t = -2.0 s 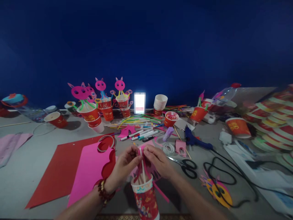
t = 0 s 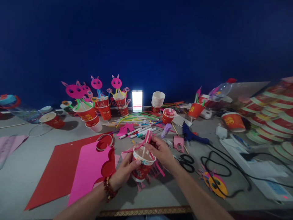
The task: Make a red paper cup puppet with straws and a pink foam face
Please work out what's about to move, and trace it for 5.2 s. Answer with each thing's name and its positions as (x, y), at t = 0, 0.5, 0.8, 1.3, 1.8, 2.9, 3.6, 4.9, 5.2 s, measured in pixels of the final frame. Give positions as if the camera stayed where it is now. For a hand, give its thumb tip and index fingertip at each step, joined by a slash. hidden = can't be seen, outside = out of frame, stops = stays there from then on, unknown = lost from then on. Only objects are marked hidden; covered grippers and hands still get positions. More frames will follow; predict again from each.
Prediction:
red paper cup with pink straws: (142, 164) (143, 163) (142, 161) (135, 156) (132, 154) (143, 150) (143, 146) (143, 151) (144, 149)
left hand: (140, 160)/(142, 149) (140, 164)/(143, 149) (139, 159)/(141, 149) (132, 153)/(135, 143) (128, 147)/(133, 142) (142, 142)/(147, 142) (144, 143)/(142, 151) (143, 146)/(146, 151) (145, 153)/(147, 153)
right hand: (145, 143)/(147, 147) (145, 142)/(147, 148) (145, 143)/(147, 148) (150, 147)/(146, 144) (145, 151)/(143, 146) (154, 153)/(146, 151) (152, 153)/(145, 153) (151, 149)/(150, 150) (150, 153)/(153, 154)

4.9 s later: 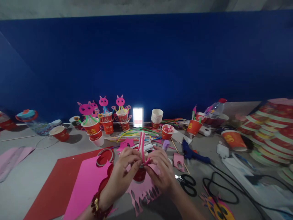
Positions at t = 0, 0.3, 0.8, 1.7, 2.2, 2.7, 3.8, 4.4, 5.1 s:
red paper cup with pink straws: (141, 166) (141, 164) (141, 161) (141, 160) (140, 159) (140, 160) (145, 166) (140, 154) (139, 152)
left hand: (140, 161)/(143, 166) (142, 168)/(144, 168) (139, 165)/(143, 169) (138, 163)/(143, 168) (138, 162)/(143, 165) (139, 164)/(144, 167) (142, 164)/(142, 164) (139, 160)/(142, 160) (137, 159)/(140, 160)
right hand: (148, 165)/(146, 165) (146, 167)/(149, 169) (146, 167)/(146, 166) (144, 165)/(145, 168) (145, 166)/(142, 165) (144, 166)/(143, 167) (153, 160)/(151, 148) (152, 164)/(146, 155) (199, 159)/(192, 151)

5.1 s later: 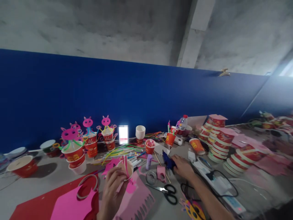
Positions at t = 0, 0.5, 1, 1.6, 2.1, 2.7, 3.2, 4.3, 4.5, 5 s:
red paper cup with pink straws: (126, 171) (126, 172) (126, 173) (128, 174) (129, 174) (128, 174) (128, 171) (130, 176) stops
blue hot glue gun: (168, 162) (177, 173) (168, 178) (153, 185) (154, 186) (154, 186) (167, 177) (167, 160) stops
left hand: (124, 178)/(128, 179) (127, 178)/(128, 179) (129, 179)/(129, 181) (129, 180)/(130, 181) (129, 180)/(130, 181) (129, 179)/(130, 181) (129, 179)/(130, 181) (131, 181)/(131, 182) stops
right hand: (176, 167)/(171, 161) (173, 178)/(170, 179) unknown

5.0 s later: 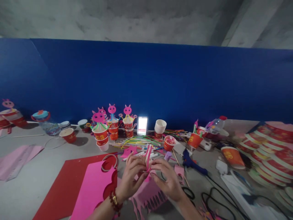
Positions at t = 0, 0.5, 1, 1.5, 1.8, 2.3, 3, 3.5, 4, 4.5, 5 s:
red paper cup with pink straws: (146, 166) (148, 187) (144, 205) (150, 193) (152, 187) (154, 181) (153, 180) (152, 183) (151, 187) stops
left hand: (146, 172)/(147, 172) (139, 171)/(144, 170) (138, 183)/(143, 183) (146, 172)/(148, 170) (151, 181)/(150, 168) (155, 188)/(153, 166) (155, 192)/(152, 168) (146, 175)/(151, 170) (144, 176)/(151, 174) stops
right hand: (153, 173)/(150, 169) (158, 164)/(152, 159) (146, 187)/(139, 178) (148, 173)/(147, 171) (150, 168)/(149, 166) (152, 167)/(150, 164) (151, 170)/(150, 170) (151, 174)/(150, 171) (150, 178)/(150, 173) stops

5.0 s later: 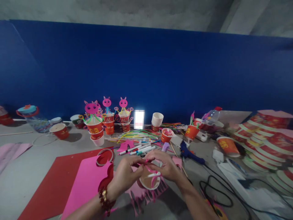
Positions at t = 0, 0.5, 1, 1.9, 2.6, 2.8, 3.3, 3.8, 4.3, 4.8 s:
red paper cup with pink straws: (149, 177) (150, 172) (148, 171) (147, 171) (147, 170) (147, 171) (147, 170) stops
left hand: (142, 167)/(148, 166) (144, 159)/(151, 162) (143, 159)/(149, 163) (142, 159)/(148, 161) (142, 159)/(148, 162) (142, 159)/(149, 161) (142, 158)/(148, 162) (143, 158)/(149, 161) stops
right hand: (147, 166)/(146, 164) (149, 159)/(149, 159) stops

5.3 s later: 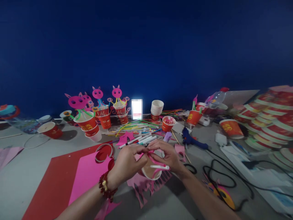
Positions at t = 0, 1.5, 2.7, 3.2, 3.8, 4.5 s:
red paper cup with pink straws: (151, 167) (153, 160) stops
left hand: (144, 155)/(151, 154) (157, 175)/(156, 147) stops
right hand: (150, 154)/(149, 152) (154, 147)/(155, 149) (155, 154)/(154, 150) stops

